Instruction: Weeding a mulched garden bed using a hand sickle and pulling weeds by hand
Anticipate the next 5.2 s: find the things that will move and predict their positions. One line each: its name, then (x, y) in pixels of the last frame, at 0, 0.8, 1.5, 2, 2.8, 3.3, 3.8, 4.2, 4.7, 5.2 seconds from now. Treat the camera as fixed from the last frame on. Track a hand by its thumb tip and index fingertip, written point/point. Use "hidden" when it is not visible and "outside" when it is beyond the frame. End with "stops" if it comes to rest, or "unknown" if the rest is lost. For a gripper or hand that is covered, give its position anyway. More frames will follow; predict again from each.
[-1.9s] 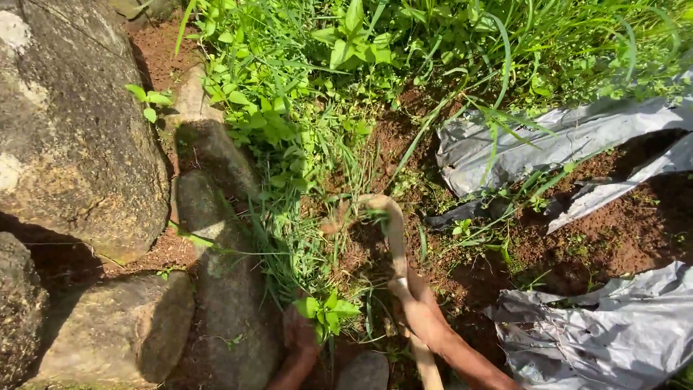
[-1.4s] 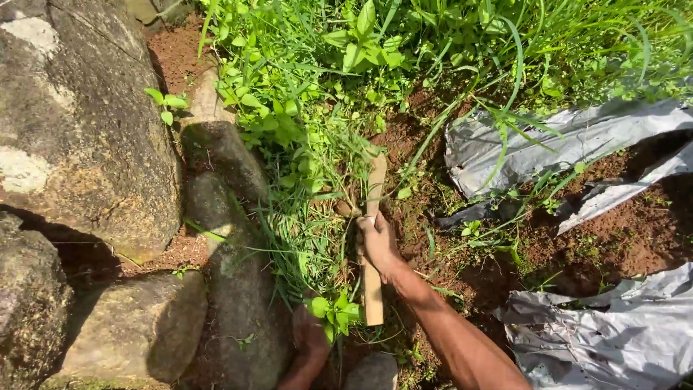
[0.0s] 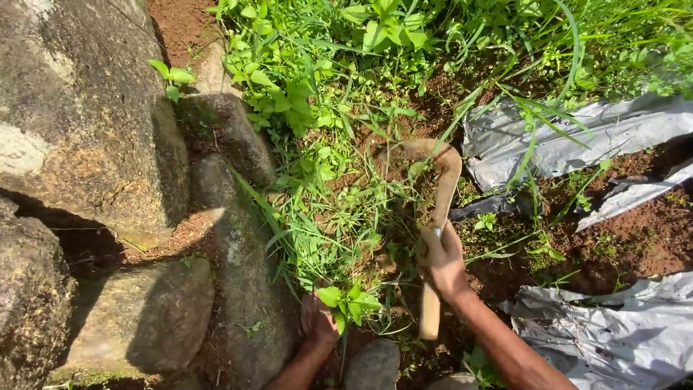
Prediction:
hand sickle with wooden handle: (440, 219) (382, 126) (365, 139) (402, 157) (407, 231) (397, 198) (422, 238) (404, 238) (431, 203) (431, 203)
bunch of cut weeds and grass: (334, 230) (324, 223) (329, 220) (334, 225) (339, 233) (338, 234) (349, 245) (346, 241) (340, 237) (347, 203)
left hand: (331, 294)/(312, 287) (353, 317)/(326, 287) (355, 312)/(324, 293) (359, 314)/(334, 298) (360, 309)/(334, 283) (359, 313)/(327, 285) (332, 314)/(339, 307) (336, 291)/(333, 291) (341, 281)/(325, 257) (349, 214)/(337, 224)
right hand: (424, 228)/(423, 233) (356, 144)/(362, 151) (350, 155)/(352, 157) (389, 171)/(391, 170) (405, 241)/(397, 239) (389, 209)/(390, 216) (420, 251)/(417, 256) (400, 247)/(395, 245) (406, 241)/(428, 206) (363, 233)/(375, 202)

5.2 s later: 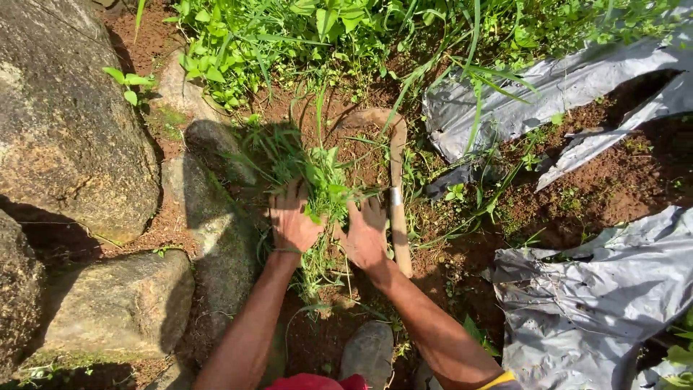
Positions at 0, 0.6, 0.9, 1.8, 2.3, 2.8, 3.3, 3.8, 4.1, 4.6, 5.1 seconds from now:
hand sickle with wooden handle: (396, 186) (396, 186) (392, 199) (366, 92) (323, 147) (366, 107) (407, 117) (373, 134) (417, 64) (410, 16) (350, 14)
bunch of cut weeds and grass: (323, 200) (335, 234) (348, 244) stops
left hand: (326, 211)/(316, 221) (333, 193)/(322, 165) (315, 196)/(296, 177) (313, 219)/(293, 201) (312, 219)/(293, 199) (314, 220)/(299, 201) (329, 227)/(303, 200) (309, 223)/(300, 200) (305, 217)/(298, 198) (313, 222)/(287, 203) (332, 229)/(297, 199)
right hand: (335, 226)/(346, 196) (390, 265)/(402, 237) (387, 256)/(396, 241) (342, 135)/(350, 139) (328, 185)/(339, 193) (342, 147)/(344, 158) (376, 169)/(383, 170) (364, 179)/(361, 187) (378, 106)/(377, 126) (377, 61)/(378, 74) (350, 81)/(343, 98)

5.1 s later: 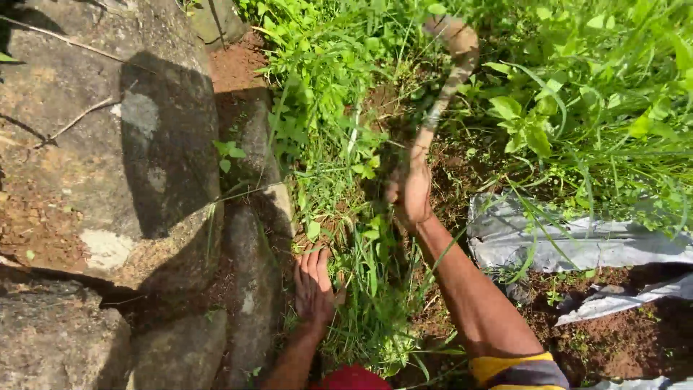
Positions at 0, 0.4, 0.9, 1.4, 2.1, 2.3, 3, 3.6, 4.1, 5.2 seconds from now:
hand sickle with wooden handle: (434, 115) (451, 112) (425, 94) (412, 116) (371, 194) (414, 232) (404, 154) (420, 211) (434, 246) (430, 146)
bunch of cut weeds and grass: (368, 282) (368, 282) (368, 282) (368, 282) (368, 282) (368, 282) (368, 282) (369, 263) (371, 263) outside
left hand: (353, 293)/(329, 257) (355, 291)/(330, 257) (355, 290)/(326, 257) (354, 284)/(328, 259) (346, 302)/(320, 269) (354, 307)/(320, 284) (351, 301)/(321, 279) (333, 296)/(306, 266) (337, 297)/(315, 280) (351, 273)/(329, 243)
right hand: (419, 178)/(406, 189) (426, 154)/(415, 170) (408, 142)/(399, 153) (404, 161)/(402, 177) (409, 225)/(402, 235) (447, 271)/(436, 274) (410, 196)/(402, 218) (442, 248)/(432, 250) (448, 283)/(438, 300) (399, 333)/(388, 311)

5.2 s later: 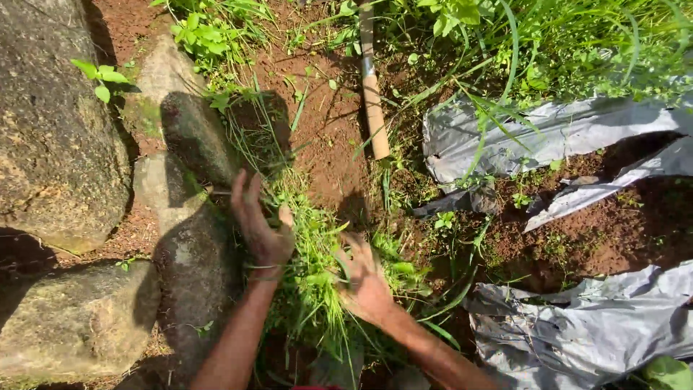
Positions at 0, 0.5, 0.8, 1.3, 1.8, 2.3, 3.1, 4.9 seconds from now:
bunch of cut weeds and grass: (314, 265) (344, 293) (340, 285) (333, 239) (329, 239) (326, 229) outside hidden
left hand: (288, 205)/(258, 176) (329, 289)/(309, 237) (326, 358)/(297, 277) (317, 297)/(288, 241) (292, 272)/(290, 246) (289, 252)/(291, 218) unknown
right hand: (352, 261)/(338, 241) (379, 323)/(370, 294) (375, 270)/(370, 231) (361, 238)/(358, 168) (355, 240)/(352, 204) (333, 234)/(345, 200) outside/(445, 386) unknown

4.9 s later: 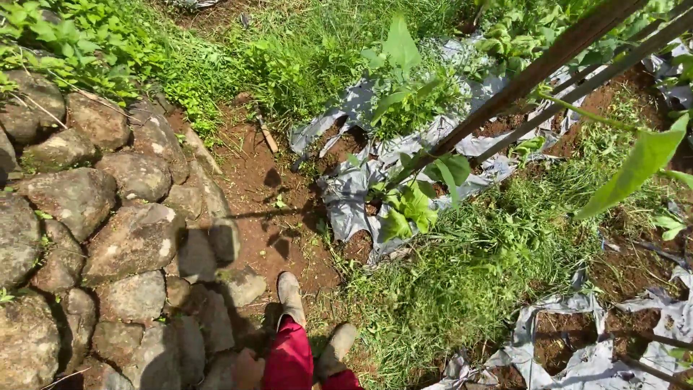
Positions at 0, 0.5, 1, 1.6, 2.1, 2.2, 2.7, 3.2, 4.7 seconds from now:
hand sickle with wooden handle: (260, 120) (260, 120) (260, 120) (260, 120) (260, 120) (260, 120) (260, 120) (260, 120) (250, 65)
left hand: (271, 355)/(257, 351) (250, 375)/(250, 371) (218, 322)/(217, 329) (219, 266)/(224, 271) (222, 222)/(222, 225) (214, 222)/(213, 227) (205, 170)/(207, 175) (261, 141)/(263, 141) (254, 83)/(253, 81)
right hand: (397, 377)/(398, 374) (361, 314)/(361, 324) (283, 238)/(275, 241) (325, 208)/(328, 212) (318, 190)/(310, 186) (311, 192)/(299, 195) (305, 161)/(301, 154) (288, 137)/(292, 144) (312, 86)/(312, 90)

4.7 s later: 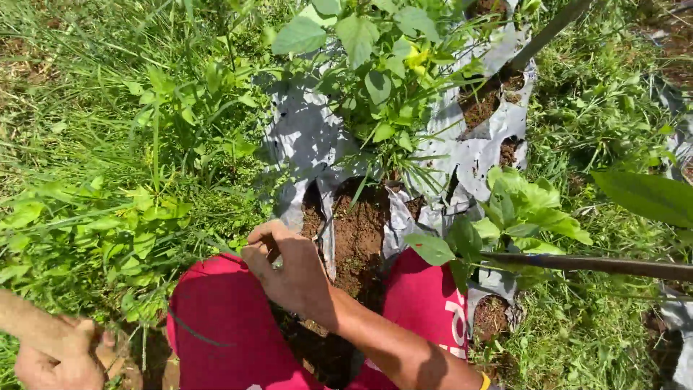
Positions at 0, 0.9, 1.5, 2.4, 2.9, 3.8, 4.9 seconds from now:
hand sickle with wooden handle: (33, 323) (427, 229) (420, 205) (434, 211) (422, 220) (423, 237) (437, 223)
left hand: (95, 324)/(87, 321) (391, 159)/(391, 152) (388, 149)/(380, 144) (387, 144)/(383, 146) (390, 140)/(382, 141) (379, 174)/(376, 152) (391, 140)/(381, 144)
right hand: (248, 248)/(250, 245) (414, 228)/(412, 233) (408, 208)/(420, 206) (414, 216)/(411, 219) (405, 223)/(403, 226) (408, 234)/(402, 241) (422, 227)/(409, 245)

